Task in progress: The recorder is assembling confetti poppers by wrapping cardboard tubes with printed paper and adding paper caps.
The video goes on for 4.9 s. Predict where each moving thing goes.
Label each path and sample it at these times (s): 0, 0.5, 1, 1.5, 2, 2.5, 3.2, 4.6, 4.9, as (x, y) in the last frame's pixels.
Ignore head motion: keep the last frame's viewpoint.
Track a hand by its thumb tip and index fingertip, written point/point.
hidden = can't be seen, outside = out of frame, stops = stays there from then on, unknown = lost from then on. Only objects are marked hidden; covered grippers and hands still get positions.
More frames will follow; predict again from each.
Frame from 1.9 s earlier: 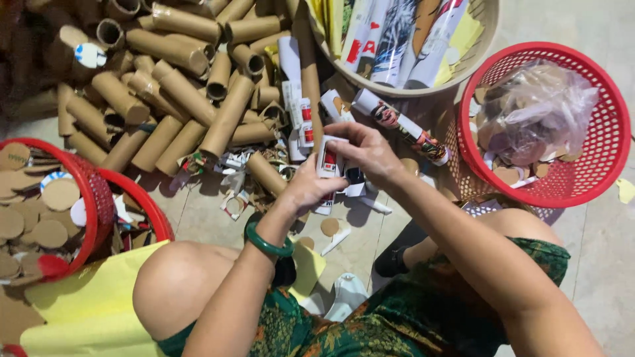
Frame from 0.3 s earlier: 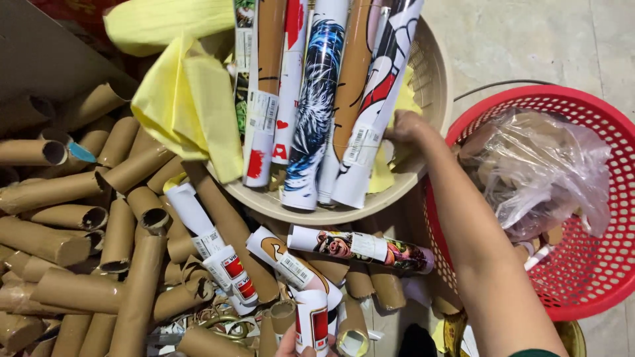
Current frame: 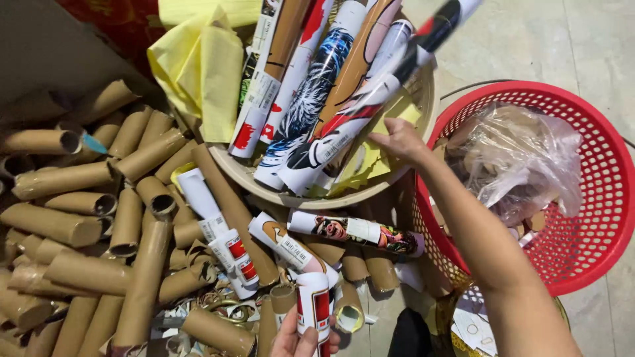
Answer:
red and white sticker roll: (314, 312) (297, 335) (264, 340) (261, 288) (296, 251) (287, 239) (271, 219) (317, 235) hidden
stack of yellow grid paper: (375, 151) (372, 126) (342, 139) (327, 169) (319, 225) stops
yellow grid paper sheet: hidden hidden hidden (305, 230) (330, 285) (320, 306) (290, 265) (292, 272) (308, 300)
left hand: (313, 329)/(310, 298) (293, 337)/(297, 305) (259, 340)/(267, 314) (247, 286)/(263, 273) (284, 255)/(284, 239) (314, 284)/(324, 270) (287, 263)/(288, 243) (323, 289)/(318, 253) (305, 268)/(308, 242)
right hand: (369, 136)/(374, 133) (397, 75)/(388, 72) (361, 144)/(376, 126) (330, 262)/(307, 215) (361, 287)/(348, 281) (333, 292)/(331, 259) (293, 286)/(289, 229) (307, 255)/(299, 209) (300, 280)/(285, 225)

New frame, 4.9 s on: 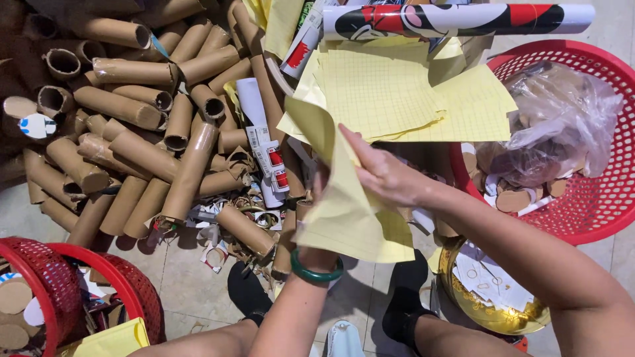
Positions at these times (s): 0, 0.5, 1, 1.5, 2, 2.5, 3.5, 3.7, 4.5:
yellow grid paper sheet: (347, 193) (292, 170) (265, 166) (291, 148) (302, 152) (329, 171) (274, 159) (263, 153) (296, 172)
left hand: (348, 168)/(351, 153) (270, 166)/(277, 152) (234, 158)/(236, 144) (278, 143)/(275, 138) (293, 153)/(288, 137) (327, 149)/(331, 138) (266, 140)/(269, 141) (272, 135)/(276, 139) (266, 144)/(279, 144)
right hand: (347, 167)/(341, 120) (351, 224)/(356, 186) (345, 194)/(354, 186) (332, 203)/(317, 177) (338, 205)/(326, 148) (350, 198)/(336, 193) (340, 181)/(344, 172) (329, 186)/(332, 143) (334, 194)/(310, 162)

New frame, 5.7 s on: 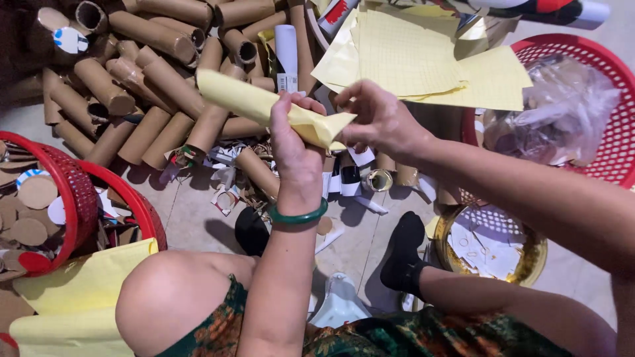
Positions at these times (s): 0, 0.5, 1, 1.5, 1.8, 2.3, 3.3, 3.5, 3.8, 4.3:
yellow grid paper sheet: (273, 107) (245, 135) (284, 152) (246, 160) (260, 162) (318, 173) (341, 221) (344, 223) (349, 220) (344, 218)
cardboard tube with barcode label: hidden (303, 246) (303, 246) (316, 197) (311, 209) (333, 236) (338, 245) (343, 246) (349, 239) (346, 236)
left hand: (287, 95)/(290, 96) (258, 115)/(269, 122) (294, 146)/(298, 148) (271, 155)/(270, 158) (285, 156)/(281, 157) (340, 187)/(320, 174) (342, 231)/(336, 206) (345, 235)/(343, 209) (349, 232)/(344, 208) (346, 222)/(341, 205)
right hand: (342, 135)/(345, 121) (320, 158)/(319, 143) (323, 200)/(322, 194) (312, 178)/(325, 165) (309, 204)/(320, 182) (324, 207)/(338, 174) (353, 217)/(349, 207) (346, 223)/(348, 209) (352, 218)/(354, 208) (347, 218)/(353, 209)

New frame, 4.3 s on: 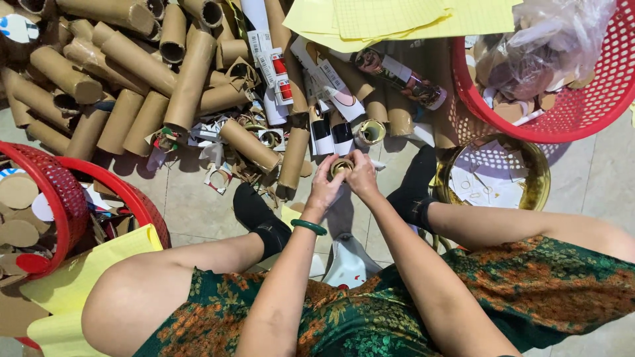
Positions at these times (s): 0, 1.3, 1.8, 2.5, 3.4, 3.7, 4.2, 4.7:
yellow grid paper sheet: (341, 169) (319, 170) (300, 168) (307, 166) (315, 178) stops
cardboard tube with barcode label: (341, 173) (319, 174) (300, 172) (308, 171) (315, 181) stops
cardboard tube with yellow lining: (370, 133) (369, 134) (361, 151) (346, 160) (337, 174) stops
red and white sticker roll: (281, 78) (281, 78) (281, 78) (281, 78) (281, 78) (281, 78) (273, 79) (269, 69)
left hand: (343, 172)/(336, 156) (309, 171)/(316, 156) (290, 170)/(294, 156) (295, 167)/(299, 154) (305, 176)/(309, 163) (305, 174)/(307, 162) (286, 119)/(269, 111) (286, 101)/(267, 89)
right hand: (344, 168)/(349, 158) (366, 143)/(380, 128) (360, 167)/(365, 159) (346, 173)/(349, 167) (340, 187)/(340, 180) (338, 185)/(340, 178) (339, 166)/(340, 156) (332, 143)/(333, 135)

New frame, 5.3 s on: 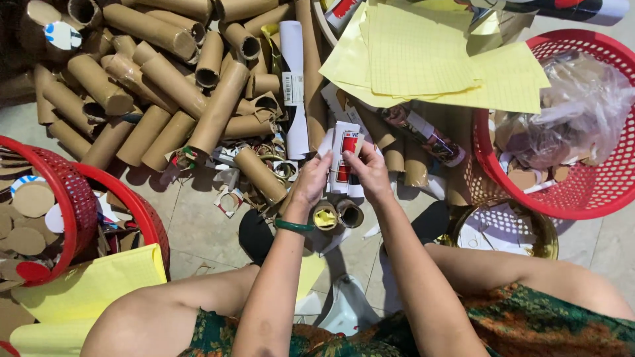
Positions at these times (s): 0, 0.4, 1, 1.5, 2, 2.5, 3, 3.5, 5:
red and white sticker roll: (344, 157) (344, 164) (331, 159) (418, 175) (455, 171) (494, 185) (422, 188) (350, 177) (340, 159)
plain brown cardboard tube: (261, 175) (261, 175) (261, 175) (261, 175) (261, 175) (261, 175) (261, 175) (261, 175) (392, 168)
left hand: (330, 154)/(339, 152) (335, 160)/(337, 154) (317, 156)/(333, 154) (399, 170)/(409, 174) (448, 165)/(453, 166) (488, 179)/(492, 174) (417, 185)/(425, 171) (356, 180)/(359, 174) (349, 155)/(346, 154)
right hand: (345, 153)/(345, 148) (358, 154)/(351, 155) (357, 164)/(360, 150) (416, 191)/(422, 188) (522, 228)/(521, 231) (536, 188)/(537, 184) (420, 165)/(424, 151) (350, 158)/(352, 146) (390, 158)/(408, 148)

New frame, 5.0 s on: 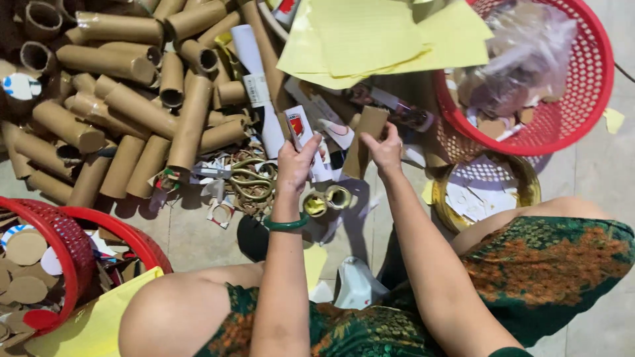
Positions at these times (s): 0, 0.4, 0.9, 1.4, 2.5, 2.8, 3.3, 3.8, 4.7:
red and white sticker roll: (308, 142) (340, 127) (281, 153) (268, 146) (302, 111) (311, 99) (346, 81) (458, 205) hidden
plain brown cardboard tube: (364, 143) (373, 153) (310, 158) (352, 138) (376, 172) (376, 172) (376, 172) hidden hidden
yellow grid paper sheet: hidden hidden hidden hidden hidden (351, 67) (401, 75) (473, 186) (430, 170)
left hand: (318, 137)/(315, 137) (358, 133)/(344, 125) (295, 156)/(284, 145) (270, 139)/(272, 138) (297, 102)/(303, 101) (304, 92)/(312, 91) (334, 76)/(345, 73) (449, 203)/(441, 185) (431, 184)/(432, 166)
right hand: (361, 134)/(377, 121) (374, 144)/(385, 133) (307, 154)/(317, 130) (356, 131)/(362, 119) (348, 84)/(346, 76) (360, 89)/(352, 74) (422, 90)/(427, 85) (466, 263)/(456, 251) (450, 217)/(446, 186)

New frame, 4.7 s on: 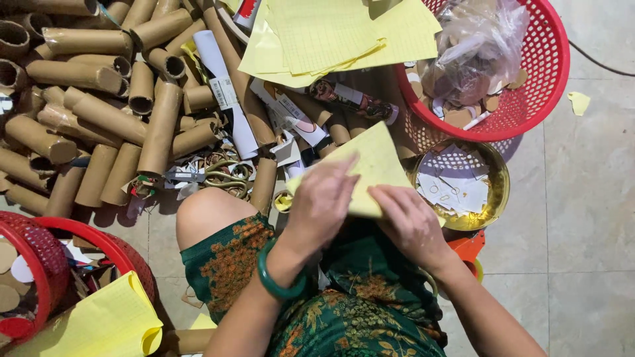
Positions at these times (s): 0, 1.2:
yellow grid paper sheet: (359, 174) (310, 155)
left hand: (358, 187)/(360, 170) (317, 148)/(323, 137)
right hand: (382, 217)/(374, 187) (326, 170)/(313, 180)

